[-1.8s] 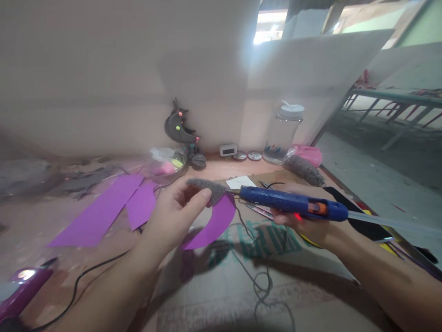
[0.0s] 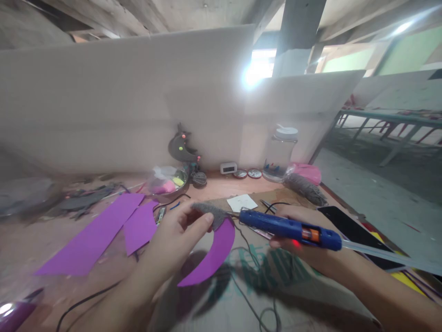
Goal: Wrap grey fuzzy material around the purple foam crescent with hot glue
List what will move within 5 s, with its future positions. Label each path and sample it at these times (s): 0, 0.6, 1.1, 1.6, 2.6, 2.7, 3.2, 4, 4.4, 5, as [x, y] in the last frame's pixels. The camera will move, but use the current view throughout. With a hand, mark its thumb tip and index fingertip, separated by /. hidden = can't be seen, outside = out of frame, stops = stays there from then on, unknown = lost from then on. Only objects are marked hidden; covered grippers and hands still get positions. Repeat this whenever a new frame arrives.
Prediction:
purple foam crescent partly wrapped in grey yarn: [222, 235] [213, 223] [207, 220] [208, 219] [217, 223] [220, 225] [229, 238] [233, 236] [272, 262] [286, 292]
blue hot glue gun: [290, 231] [286, 200] [248, 204] [231, 184] [245, 181] stops
grey yarn strand: [267, 315] [267, 315] [267, 315] [267, 315] [267, 315] [267, 315] [267, 316] outside outside outside
left hand: [212, 214]/[215, 219] [200, 203]/[202, 207] [193, 201]/[195, 206] [195, 202]/[198, 204] [204, 205]/[205, 208] [207, 207]/[209, 210] [219, 217]/[221, 221] [215, 213]/[216, 219] [260, 251]/[254, 255] [269, 271]/[264, 267]
right hand: [262, 240]/[277, 236] [270, 208]/[266, 205] [248, 212]/[246, 208] [228, 189]/[228, 190] [237, 205]/[231, 179] [227, 225]/[220, 191] [249, 209]/[251, 215] [283, 226]/[276, 218] [276, 275]/[270, 272] [283, 276]/[277, 272]

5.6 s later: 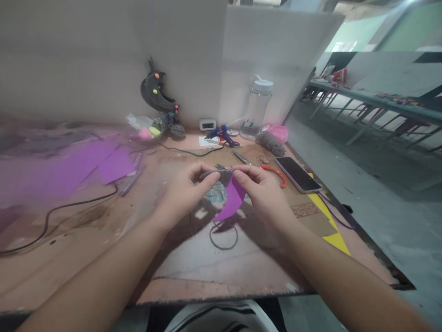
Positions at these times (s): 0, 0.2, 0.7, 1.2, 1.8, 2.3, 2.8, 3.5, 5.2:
purple foam crescent partly wrapped in grey yarn: [233, 187] [234, 188] [218, 188] [218, 191] [219, 194] [223, 192] [222, 195] [221, 198] [206, 179]
left hand: [220, 174]/[217, 179] [219, 173]/[215, 180] [213, 165]/[210, 175] [217, 170]/[216, 166] [217, 175]/[224, 173] [226, 191]/[233, 169] [225, 187]/[232, 170] [215, 167]/[223, 170] [200, 158]/[204, 155]
right hand: [234, 171]/[232, 173] [242, 166]/[243, 163] [229, 173]/[227, 177] [231, 175]/[231, 183] stops

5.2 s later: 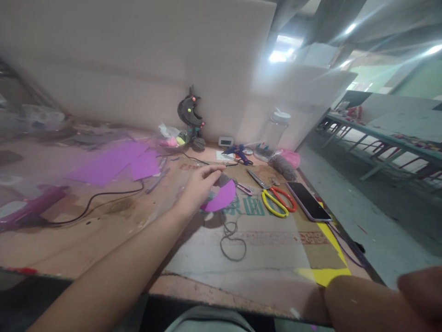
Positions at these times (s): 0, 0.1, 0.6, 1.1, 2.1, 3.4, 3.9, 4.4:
purple foam crescent partly wrapped in grey yarn: [225, 191] [225, 191] [237, 187] [233, 189] [235, 194] [238, 193] [228, 187] [234, 193]
left hand: [223, 172]/[225, 169] [223, 172]/[225, 169] [226, 169]/[222, 153] [226, 170]/[223, 158] [230, 174]/[227, 163] [228, 173]/[228, 181] [218, 168]/[219, 175] [222, 172]/[222, 180]

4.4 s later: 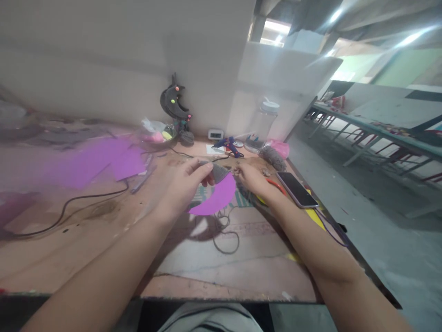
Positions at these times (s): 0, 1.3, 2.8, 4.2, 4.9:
purple foam crescent partly wrapped in grey yarn: [224, 187] [243, 196] [243, 193] stops
pink metal thread snips: hidden [267, 201] [260, 200] [262, 201] [274, 213]
left hand: [211, 166]/[212, 175] [224, 179]/[223, 194] [221, 184]/[220, 198] [223, 182]/[221, 197] [226, 184]/[224, 196]

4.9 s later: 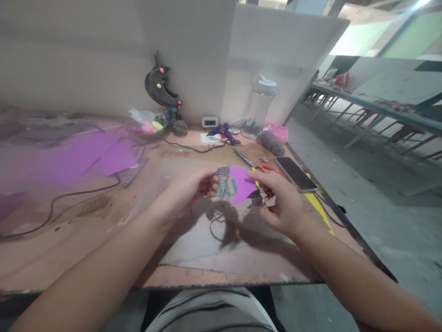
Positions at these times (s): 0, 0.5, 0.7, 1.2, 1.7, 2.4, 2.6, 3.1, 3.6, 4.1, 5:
purple foam crescent partly wrapped in grey yarn: [240, 180] [253, 178] [249, 174] [244, 174] [244, 169] stops
pink metal thread snips: [260, 197] [281, 178] [275, 176] [253, 184] [249, 182] [248, 181] stops
left hand: [219, 171]/[217, 184] [234, 185]/[231, 180] [232, 182]/[230, 181] [227, 184]/[230, 179] [224, 184]/[228, 179] [221, 184]/[227, 180] [223, 184]/[226, 180] [224, 183]/[226, 178] [225, 182]/[227, 178] [225, 181]/[225, 176] [222, 182]/[224, 176]
right hand: [258, 196]/[247, 180] [256, 175]/[259, 183] [265, 178]/[263, 174] [252, 192]/[245, 174] [248, 188]/[246, 175] [250, 187]/[246, 178] [252, 186]/[248, 175] stops

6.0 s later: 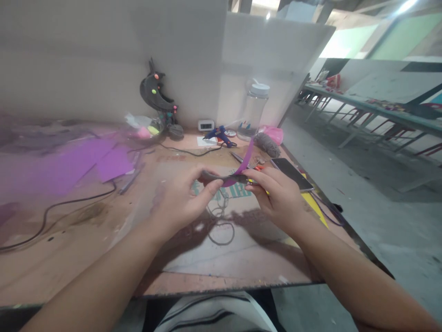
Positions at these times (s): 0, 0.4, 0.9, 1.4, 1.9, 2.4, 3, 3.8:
purple foam crescent partly wrapped in grey yarn: [239, 173] [239, 174] [240, 173] [238, 170] [234, 174] [244, 178] [224, 197] [221, 185]
pink metal thread snips: [247, 181] [247, 181] [259, 184] [259, 184] [254, 189] [267, 197] [248, 230] hidden
left hand: [219, 181]/[218, 178] [220, 181]/[218, 178] [218, 177]/[216, 176] [226, 184]/[223, 185] [224, 180]/[224, 183] [208, 169]/[208, 182] [214, 169]/[212, 180] [212, 166]/[213, 173]
right hand: [248, 185]/[243, 175] [249, 185]/[242, 176] [255, 187]/[246, 173] [244, 182]/[242, 186] [244, 189]/[237, 191] [259, 189]/[247, 186] [240, 209]/[236, 200] [244, 173]/[232, 180]

